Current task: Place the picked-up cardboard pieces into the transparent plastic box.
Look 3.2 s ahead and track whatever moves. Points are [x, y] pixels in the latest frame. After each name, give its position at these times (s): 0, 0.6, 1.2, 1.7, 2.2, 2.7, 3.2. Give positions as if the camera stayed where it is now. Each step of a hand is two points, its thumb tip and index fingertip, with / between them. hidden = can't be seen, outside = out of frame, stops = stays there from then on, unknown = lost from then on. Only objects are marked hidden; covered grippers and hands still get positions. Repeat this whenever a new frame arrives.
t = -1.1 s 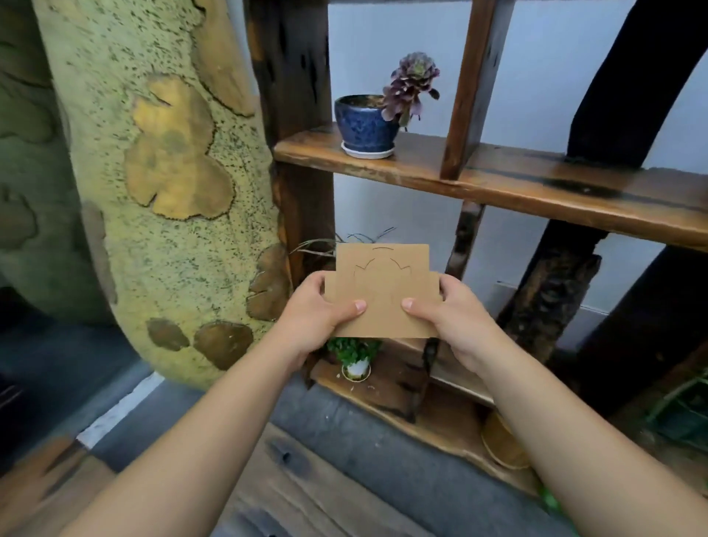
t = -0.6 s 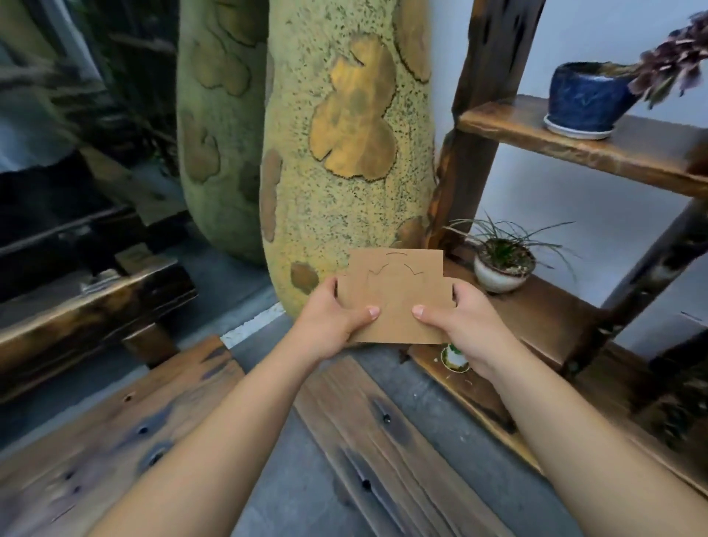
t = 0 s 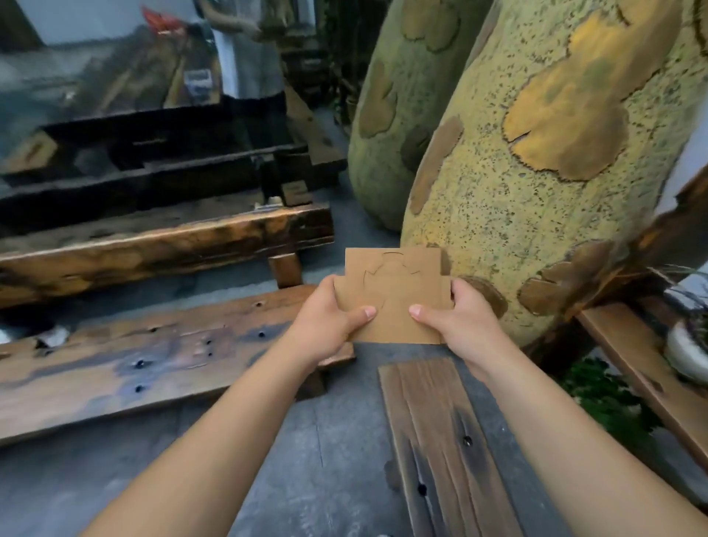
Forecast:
stack of brown cardboard pieces: [393, 296] [173, 391] outside outside outside outside outside
left hand: [375, 305]/[356, 282] [159, 422]/[125, 417] outside outside outside outside outside
right hand: [408, 305]/[420, 280] [196, 384]/[193, 356] outside outside outside outside outside

